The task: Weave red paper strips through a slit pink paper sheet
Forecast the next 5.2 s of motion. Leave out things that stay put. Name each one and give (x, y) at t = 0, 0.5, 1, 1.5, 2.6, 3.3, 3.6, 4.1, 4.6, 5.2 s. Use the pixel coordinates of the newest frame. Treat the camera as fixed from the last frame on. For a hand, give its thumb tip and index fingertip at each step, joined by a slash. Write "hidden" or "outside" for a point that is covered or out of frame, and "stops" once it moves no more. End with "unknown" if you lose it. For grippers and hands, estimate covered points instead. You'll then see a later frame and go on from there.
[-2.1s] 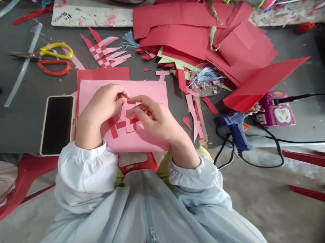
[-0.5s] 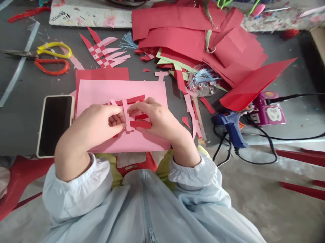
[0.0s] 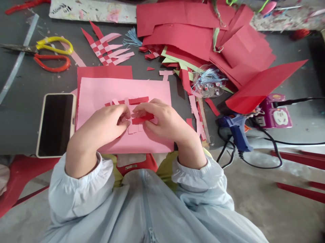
folded red paper strip: (137, 121) (138, 120) (138, 120) (139, 120) (138, 120) (138, 120) (138, 120) (140, 121) (141, 120) (139, 114)
folded pink paper strip: (143, 112) (144, 112) (144, 112) (146, 112) (146, 111) (146, 111) (148, 110) stops
folded pink paper strip: (128, 111) (127, 104) (127, 104) (127, 104) (127, 105) (127, 104) (127, 105) (131, 103) hidden hidden
left hand: (126, 122)/(126, 122) (130, 120)/(134, 120) (134, 123)/(139, 120) (134, 124)/(142, 116) (134, 124)/(143, 118) (142, 124)/(144, 115) (143, 126)/(146, 120) (141, 125)/(143, 121) (139, 122)/(139, 120) (135, 118)/(135, 118)
right hand: (151, 121)/(134, 116) (166, 117)/(155, 106) (159, 128)/(150, 126) (154, 128)/(154, 126) (161, 115)/(159, 121) (157, 123)/(156, 128) (166, 114)/(162, 119) (166, 113)/(162, 116) (168, 113)/(163, 117) (171, 110)/(166, 116)

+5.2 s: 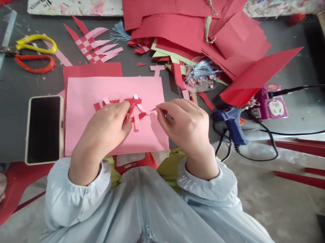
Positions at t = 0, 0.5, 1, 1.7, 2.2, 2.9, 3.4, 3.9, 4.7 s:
folded red paper strip: (131, 114) (133, 119) (132, 119) (131, 121) (131, 121) (129, 120) (130, 119) (134, 118) (129, 120)
folded pink paper strip: (142, 109) (140, 113) (136, 114) (136, 112) (136, 112) (138, 114) stops
folded pink paper strip: (107, 101) (107, 101) (107, 101) (117, 113) (113, 112) (116, 110) (118, 112) (121, 116) (119, 115)
left hand: (127, 119)/(127, 118) (126, 119)/(126, 119) (128, 119)/(127, 120) (103, 113)/(116, 110) (103, 126)/(104, 123) (111, 111)/(116, 98) (110, 116)/(117, 106) (125, 147)/(121, 151) (124, 140)/(118, 143)
right hand: (162, 108)/(158, 114) (156, 114)/(152, 120) (147, 123)/(146, 131) (151, 126)/(148, 133) (143, 130)/(148, 135) (145, 118)/(142, 120) (145, 114)/(141, 113) (150, 112)/(147, 111) (126, 102)/(117, 98)

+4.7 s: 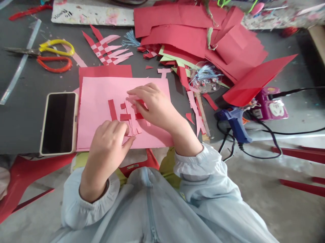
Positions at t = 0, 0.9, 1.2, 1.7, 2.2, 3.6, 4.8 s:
left hand: (132, 135)/(127, 137) (132, 131)/(129, 128) (144, 140)/(146, 133) (142, 140)/(142, 132) (137, 137)/(143, 133) (136, 138)/(145, 126) (139, 140)/(145, 126)
right hand: (136, 99)/(127, 95) (160, 102)/(157, 104) (159, 112)/(164, 119) (157, 127)/(160, 129) (157, 128)/(151, 130) (149, 118)/(152, 119) (150, 116)/(147, 114)

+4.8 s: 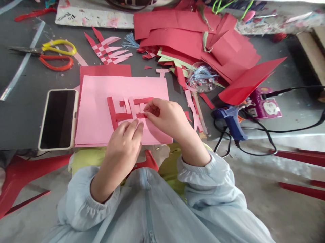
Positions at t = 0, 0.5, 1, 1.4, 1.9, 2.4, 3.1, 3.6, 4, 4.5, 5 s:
folded pink paper strip: (133, 109) (133, 109) (133, 108) (133, 109) (133, 107) (133, 107) (133, 102) (133, 103) (133, 100) (133, 102) (134, 111)
left hand: (137, 137)/(143, 124) (135, 135)/(142, 122) (138, 127)/(134, 111) (138, 125)/(134, 111) (139, 125)/(136, 112) (139, 124)/(136, 112) (141, 119)/(137, 106) (141, 119)/(140, 105) (141, 118)/(138, 102) (144, 120)/(139, 110) (120, 120)/(119, 108)
right hand: (148, 114)/(146, 112) (149, 113)/(146, 112) (148, 113)/(145, 112) (148, 114)/(145, 113) (149, 114)/(145, 113) (149, 115)/(145, 114) (153, 103)/(148, 99) (149, 95)/(147, 98) (148, 94)/(144, 97) (146, 95)/(148, 99) (148, 103)/(147, 101)

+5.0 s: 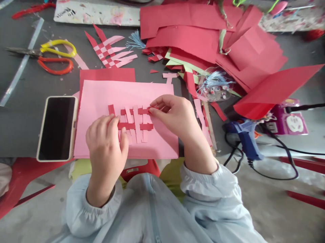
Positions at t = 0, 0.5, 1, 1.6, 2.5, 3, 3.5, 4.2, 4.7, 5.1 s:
folded pink paper strip: (129, 117) (128, 114) (128, 115) (126, 111) stops
left hand: (122, 132)/(121, 118) (127, 134)/(131, 122) (129, 133)/(129, 121) (143, 135)/(145, 120) (145, 129)/(139, 112) (145, 129)/(138, 114) (145, 130)/(138, 113) (145, 130)/(138, 113) (145, 130)/(138, 114) (146, 133)/(141, 113)
right hand: (153, 112)/(151, 110) (154, 112)/(151, 109) (157, 111)/(154, 108) (156, 111)/(152, 110) (160, 98)/(153, 96) (152, 111)/(149, 107) (161, 107)/(157, 102) (158, 106)/(153, 101) (147, 113)/(146, 102) (146, 115)/(143, 106)

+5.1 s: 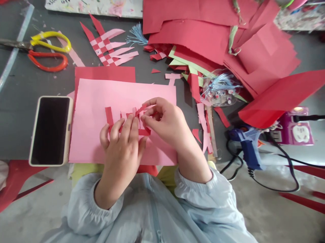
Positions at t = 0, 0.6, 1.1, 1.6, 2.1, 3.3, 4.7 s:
folded red paper strip: (141, 132) (141, 131) (148, 132) (148, 131) (145, 132) stops
left hand: (145, 138)/(141, 117) (145, 135)/(136, 113) (150, 133)/(144, 120) (154, 133)/(143, 124) (146, 135)/(143, 122) (140, 141)/(145, 134) (144, 136)/(141, 124)
right hand: (146, 119)/(143, 109) (150, 116)/(146, 110) (148, 117)/(149, 111) (147, 119)/(150, 112) (151, 115)/(150, 113) (151, 120)/(145, 113) (150, 117)/(147, 110)

